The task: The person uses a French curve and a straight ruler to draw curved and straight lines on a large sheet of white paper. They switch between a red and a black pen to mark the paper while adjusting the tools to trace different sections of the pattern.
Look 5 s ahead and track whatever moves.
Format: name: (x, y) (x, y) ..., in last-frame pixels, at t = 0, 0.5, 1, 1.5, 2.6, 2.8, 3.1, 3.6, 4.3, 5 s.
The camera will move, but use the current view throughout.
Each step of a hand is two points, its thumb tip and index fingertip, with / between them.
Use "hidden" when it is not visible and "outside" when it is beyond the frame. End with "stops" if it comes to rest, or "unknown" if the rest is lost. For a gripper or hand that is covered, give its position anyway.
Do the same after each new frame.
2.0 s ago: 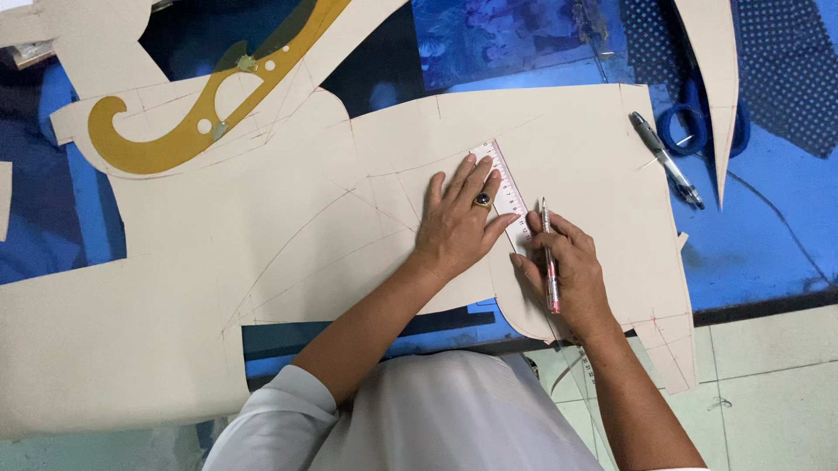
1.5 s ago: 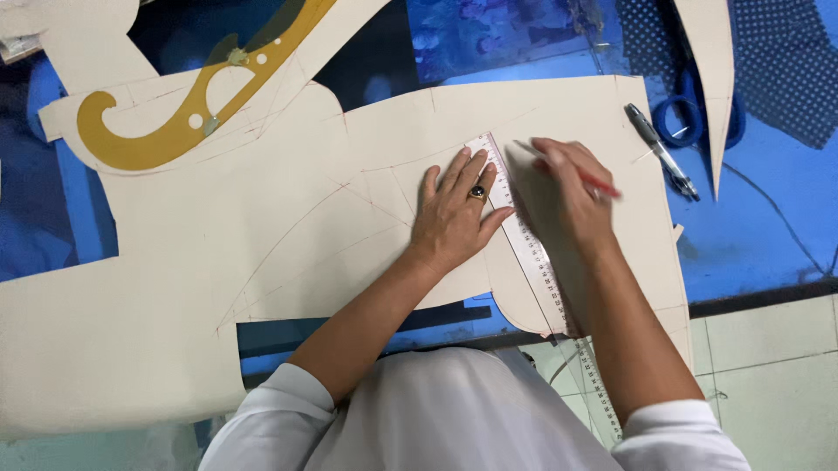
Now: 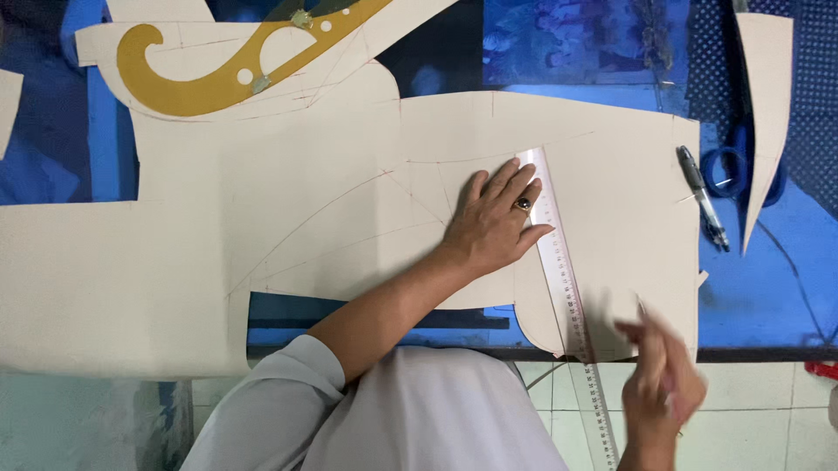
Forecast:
clear straight ruler: (566, 301) (611, 254) (477, 276) (462, 234) stops
red pen: (657, 356) (663, 417) (553, 294) (555, 267) stops
left hand: (547, 227)/(536, 183) (511, 304)/(502, 291) (434, 298)/(433, 274) (409, 257)/(418, 242) (480, 279)/(453, 238) (489, 291)/(466, 238) stops
right hand: (624, 330)/(610, 332) (613, 384)/(653, 397) (513, 293)/(535, 293) (534, 248)/(549, 252) stops

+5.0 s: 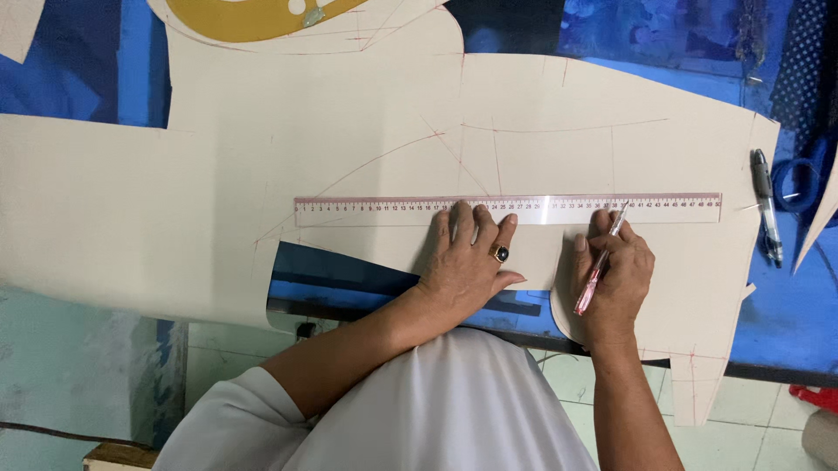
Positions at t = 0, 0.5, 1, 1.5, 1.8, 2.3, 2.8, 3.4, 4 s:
clear straight ruler: (508, 209) (507, 209) (508, 211) (508, 211) (507, 210) (514, 210) (497, 215) (412, 80) (410, 82)
red pen: (601, 258) (644, 226) (551, 181) (673, 187) (654, 185) (778, 214) (647, 279) (654, 281) (648, 278)
left hand: (524, 276)/(512, 218) (524, 276)/(512, 219) (521, 277)/(506, 222) (524, 280)/(510, 215) (524, 278)/(511, 214) (521, 274)/(510, 217) (440, 237)/(427, 204) (356, 108)/(351, 90) (428, 207)/(423, 154)
right hand: (580, 234)/(597, 244) (629, 205)/(617, 190) (518, 171)/(511, 188) (634, 181)/(624, 191) (626, 173)/(614, 182) (707, 197)/(709, 205) (631, 260)/(656, 249) (633, 257)/(660, 249) (632, 256)/(647, 250)

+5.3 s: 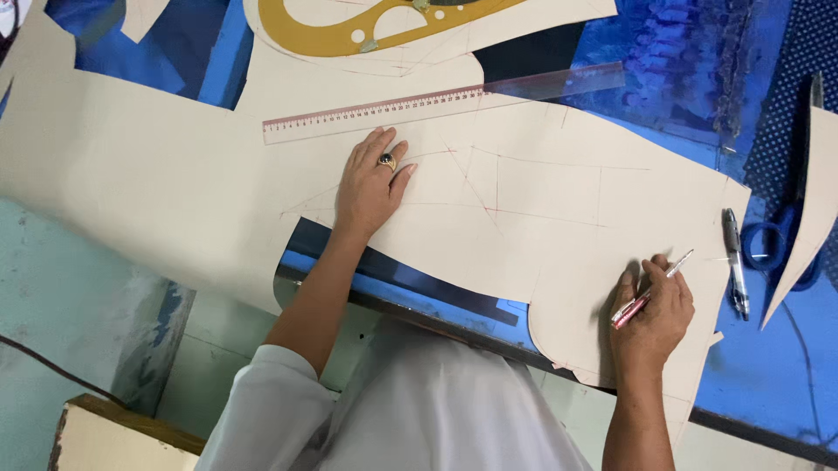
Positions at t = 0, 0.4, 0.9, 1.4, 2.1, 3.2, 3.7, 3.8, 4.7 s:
left hand: (411, 166)/(404, 145) (409, 165)/(403, 144) (439, 188)/(435, 161) (527, 279)/(551, 255) (527, 278)/(550, 258) (526, 278)/(552, 257) (528, 276)/(536, 265) stops

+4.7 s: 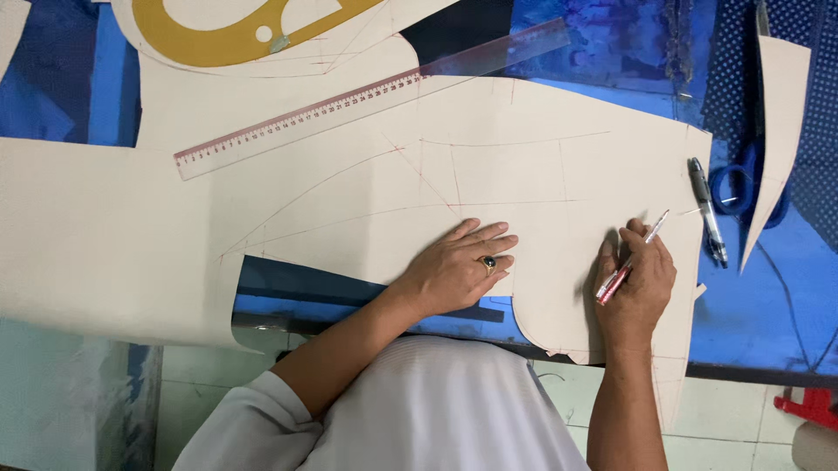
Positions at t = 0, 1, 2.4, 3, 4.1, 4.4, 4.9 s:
left hand: (506, 273)/(509, 262) (507, 272)/(509, 260) (508, 267)/(492, 273) (508, 266)/(490, 275) (507, 271)/(507, 265) (507, 266)/(491, 274) (508, 268)/(493, 275)

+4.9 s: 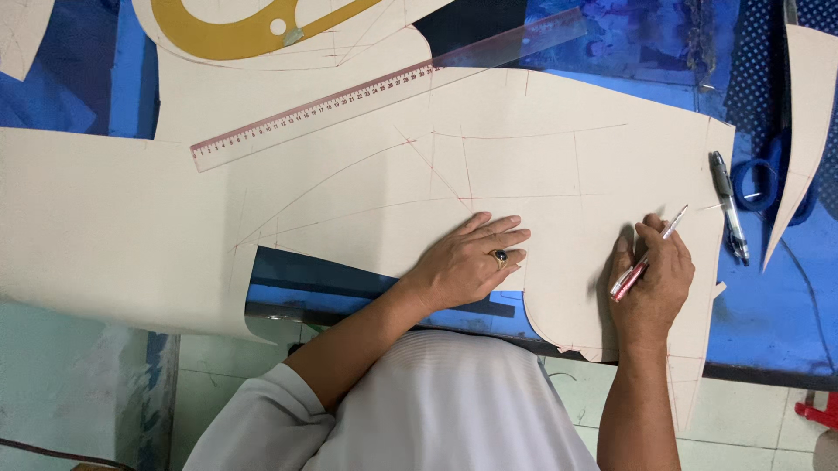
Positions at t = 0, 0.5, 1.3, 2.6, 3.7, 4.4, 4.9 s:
red pen: (649, 254) (649, 254) (647, 254) (649, 255) (592, 194) stops
black pen: (729, 208) (729, 208) (729, 208) (729, 208) (733, 202) (666, 218) (594, 276)
left hand: (520, 262)/(504, 269) (519, 261)/(506, 266) (519, 260)/(501, 269) (519, 261)/(501, 270) (517, 263)/(522, 252) (586, 272)/(563, 213) (523, 283)/(519, 274)
right hand: (625, 241)/(637, 228) (630, 237)/(638, 230) (627, 241)/(638, 230) (630, 243)/(639, 230) (707, 204)/(717, 177) (689, 205)/(701, 194) (555, 294)/(554, 269)

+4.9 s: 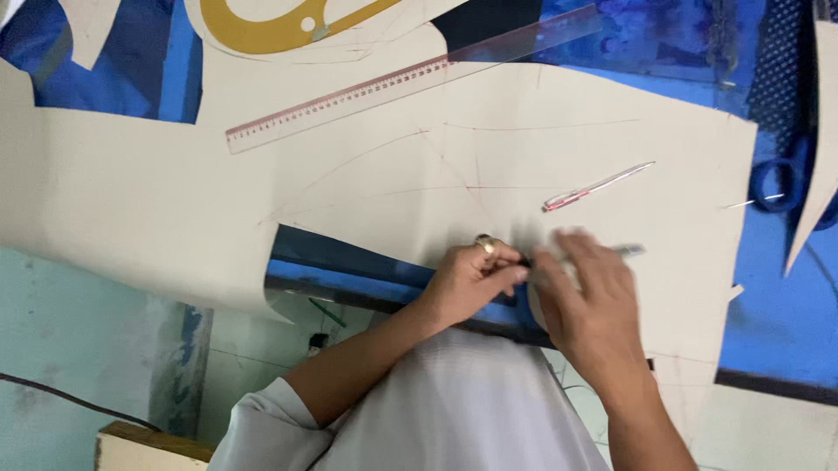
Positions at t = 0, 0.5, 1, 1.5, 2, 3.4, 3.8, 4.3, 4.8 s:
clear straight ruler: (414, 80) (414, 85) (416, 84) (410, 81) (441, 240) (482, 245) (483, 244) (478, 245) (475, 245)
red pen: (597, 187) (597, 187) (609, 183) (667, 166) (650, 169) stops
black pen: (583, 256) (592, 248) (599, 241) (670, 234) (546, 278) (526, 302) (515, 286) (537, 326) (532, 330)
left hand: (521, 267)/(518, 259) (349, 123)/(346, 102) (363, 108)/(339, 98) (360, 119)/(333, 98) (388, 210)/(390, 200) (460, 213)/(436, 157) (461, 213)/(438, 158) (448, 199)/(428, 159) (447, 199)/(425, 160)
right hand: (550, 278)/(548, 252) (590, 231)/(608, 287) (557, 190)/(610, 191) (643, 195)/(678, 182) (502, 273)/(508, 242) (478, 283)/(498, 255) (469, 270)/(485, 238) (490, 311)/(515, 279) (490, 321)/(519, 291)

